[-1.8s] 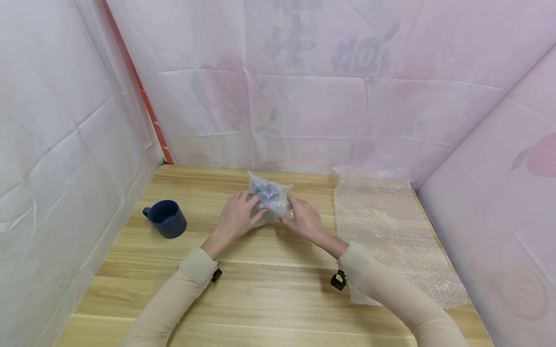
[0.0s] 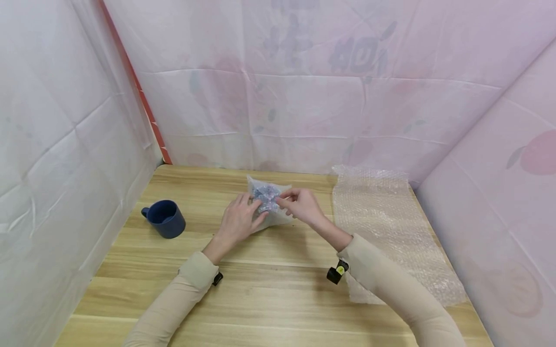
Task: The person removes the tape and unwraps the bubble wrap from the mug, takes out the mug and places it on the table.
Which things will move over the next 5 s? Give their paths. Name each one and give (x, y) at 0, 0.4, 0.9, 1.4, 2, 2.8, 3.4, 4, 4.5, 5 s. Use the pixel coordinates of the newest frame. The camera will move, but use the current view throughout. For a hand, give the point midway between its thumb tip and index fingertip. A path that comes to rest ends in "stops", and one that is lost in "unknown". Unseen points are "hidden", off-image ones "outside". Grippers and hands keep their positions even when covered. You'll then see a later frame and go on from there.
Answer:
right hand: (285, 201) (281, 200) (279, 202) (278, 202) (276, 201) (276, 199) (277, 198) (277, 198) (279, 195) (281, 190)

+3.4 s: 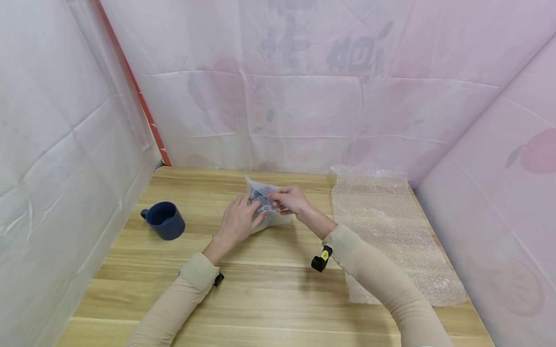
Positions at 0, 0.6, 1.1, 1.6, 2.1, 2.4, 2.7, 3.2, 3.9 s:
right hand: (276, 198) (276, 198) (278, 196) (279, 190) (285, 195) (286, 194) (289, 191) (292, 189) (293, 179)

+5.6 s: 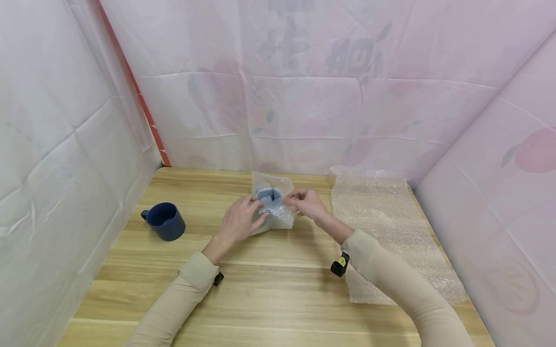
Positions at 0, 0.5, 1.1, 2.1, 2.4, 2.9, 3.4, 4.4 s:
bubble wrap sheet: (273, 205) (273, 205) (273, 205) (275, 208) (275, 209) (273, 211) (273, 213) (275, 219)
right hand: (292, 200) (293, 205) (297, 209) (307, 221) (308, 226) (311, 233) (311, 242) (305, 267)

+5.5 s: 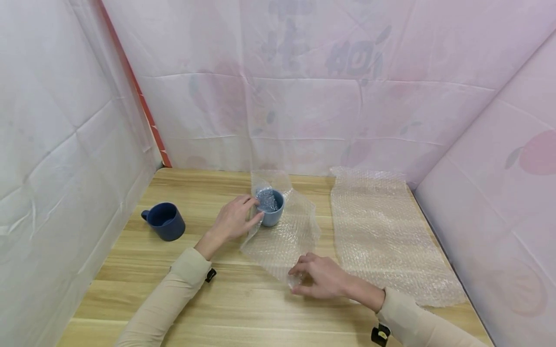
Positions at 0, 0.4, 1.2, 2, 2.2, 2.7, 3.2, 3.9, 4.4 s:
left hand: (269, 211) (268, 212) (270, 213) (272, 215) (272, 215) (271, 214) (264, 209) (248, 201) (236, 198)
right hand: (299, 288) (296, 274) (296, 243) (304, 242) stops

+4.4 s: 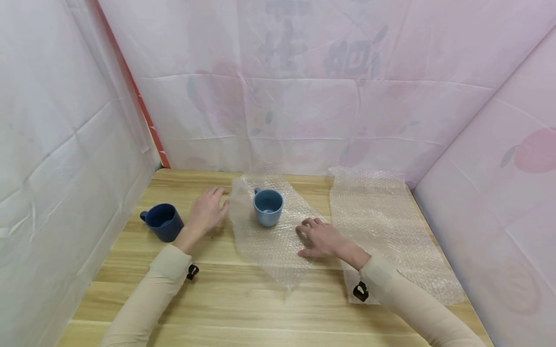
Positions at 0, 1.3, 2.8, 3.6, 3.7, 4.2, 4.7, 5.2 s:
left hand: (235, 198) (217, 196) (269, 205) (275, 205) (276, 205) (278, 205) (277, 206) (273, 205)

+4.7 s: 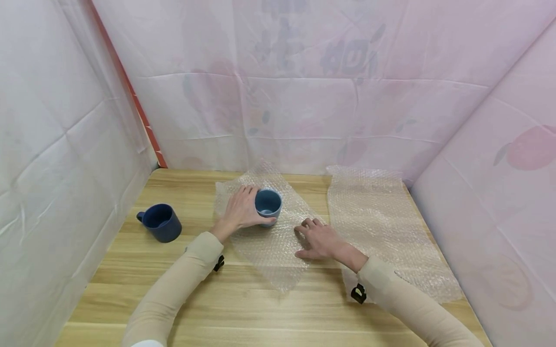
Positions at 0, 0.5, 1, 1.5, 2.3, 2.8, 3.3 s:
light blue mug: (268, 207) (264, 205) (251, 205) (236, 206) (215, 208) stops
bubble wrap sheet: (271, 228) (272, 225) (274, 224) (276, 224) (279, 222) stops
left hand: (275, 206) (271, 204) (259, 203) (243, 205) (221, 207) stops

